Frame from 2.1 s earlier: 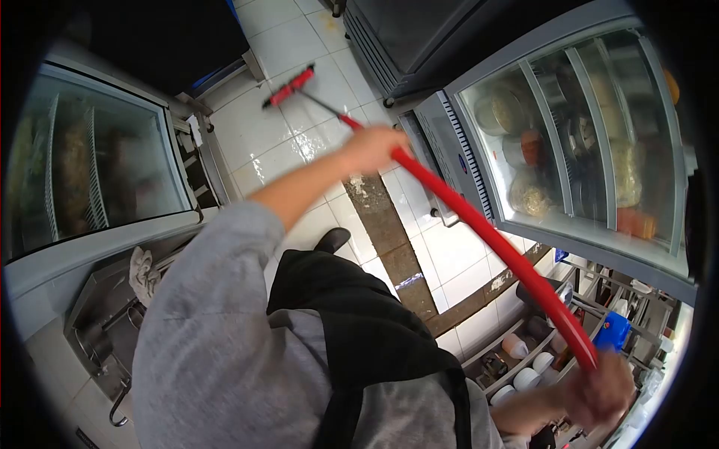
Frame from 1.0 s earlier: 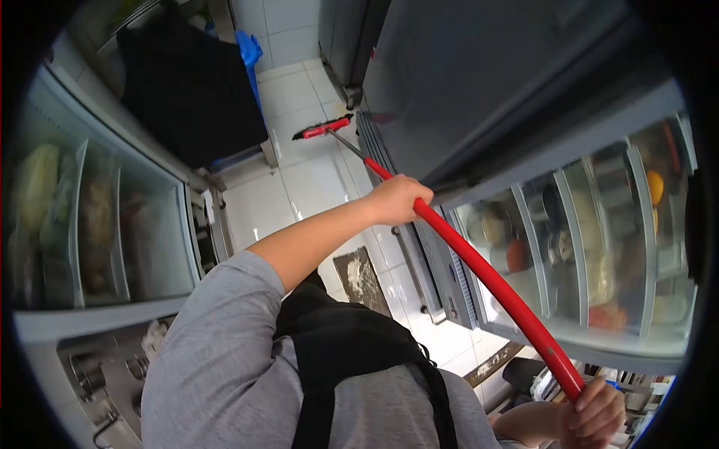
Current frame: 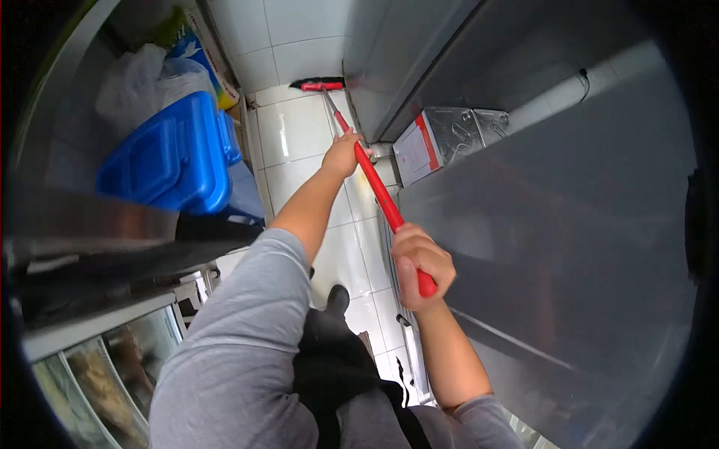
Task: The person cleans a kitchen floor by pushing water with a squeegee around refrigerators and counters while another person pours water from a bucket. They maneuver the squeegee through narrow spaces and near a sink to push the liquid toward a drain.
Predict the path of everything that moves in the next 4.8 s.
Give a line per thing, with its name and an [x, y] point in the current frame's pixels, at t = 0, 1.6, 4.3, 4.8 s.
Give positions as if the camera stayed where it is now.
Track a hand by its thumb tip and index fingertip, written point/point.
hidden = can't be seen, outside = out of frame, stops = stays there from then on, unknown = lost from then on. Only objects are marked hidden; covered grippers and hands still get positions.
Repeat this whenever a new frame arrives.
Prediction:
red long-handled floor squeegee: [365, 164] [338, 135] outside outside
left hand: [371, 147]/[359, 138] [350, 145]/[348, 144] outside [265, 415]/[253, 412]
right hand: [393, 257]/[400, 265] [628, 382]/[555, 381] unknown

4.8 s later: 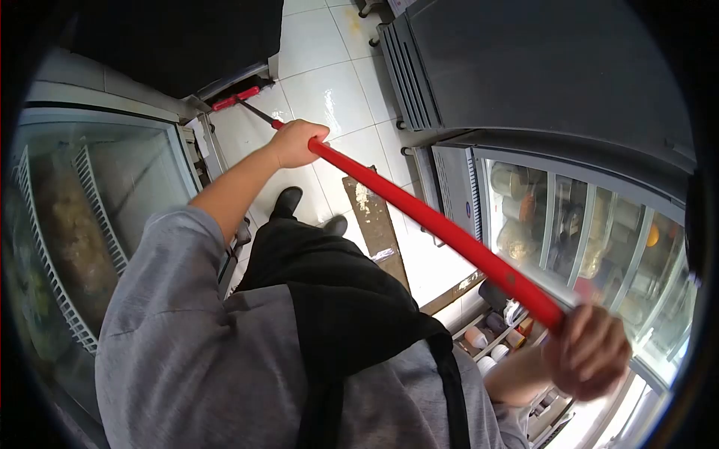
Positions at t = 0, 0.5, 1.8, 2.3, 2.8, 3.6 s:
red long-handled floor squeegee: [337, 159] [435, 322] [510, 335] [508, 322] [490, 329] [479, 379]
left hand: [330, 147]/[314, 143] [416, 300]/[417, 295] [479, 330]/[480, 325] [474, 312]/[475, 307] [461, 326]/[461, 317] [458, 367]/[458, 362]
right hand: [624, 364]/[597, 377] outside [572, 443]/[561, 444] [561, 431]/[549, 440] outside outside

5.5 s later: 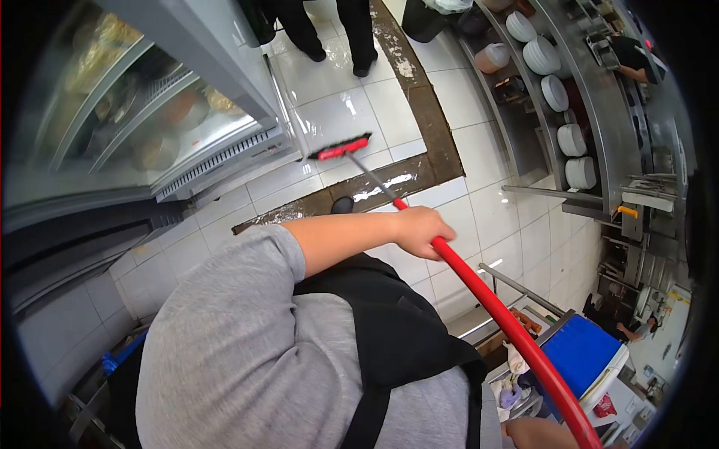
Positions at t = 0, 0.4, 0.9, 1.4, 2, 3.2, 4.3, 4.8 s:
red long-handled floor squeegee: [447, 254] [412, 138] [401, 119] [466, 119] [529, 138] [458, 137] hidden [400, 427]
left hand: [437, 245]/[425, 230] [404, 160]/[394, 152] [379, 141]/[376, 138] [423, 134]/[412, 139] [493, 151]/[476, 151] [421, 138]/[425, 126] unknown

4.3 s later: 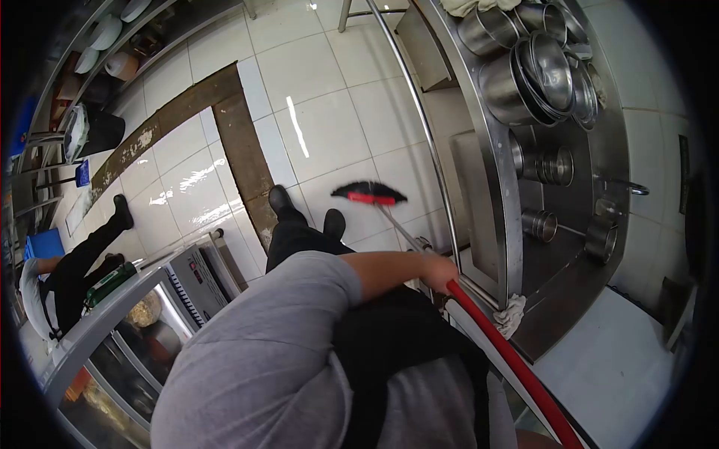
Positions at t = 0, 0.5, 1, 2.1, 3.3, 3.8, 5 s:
red long-handled floor squeegee: hidden [388, 186] [469, 286] outside hidden [107, 1] hidden

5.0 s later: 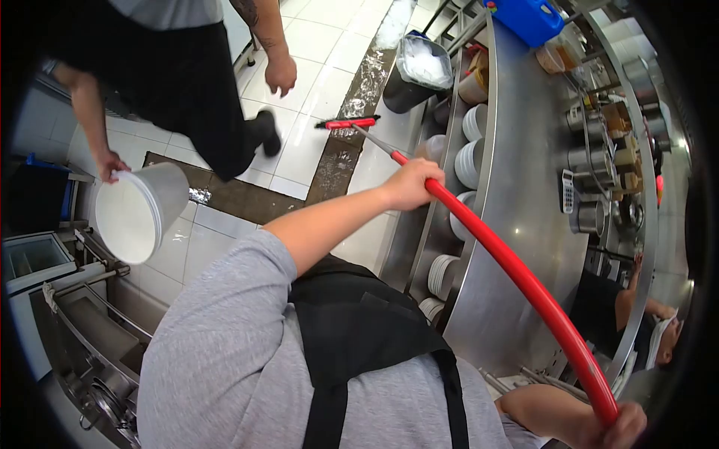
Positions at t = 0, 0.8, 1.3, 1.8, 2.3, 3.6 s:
red long-handled floor squeegee: [442, 194] [346, 62] outside outside hidden outside
left hand: [443, 193]/[435, 186] [329, 79]/[319, 78] [416, 18]/[406, 22] outside unknown

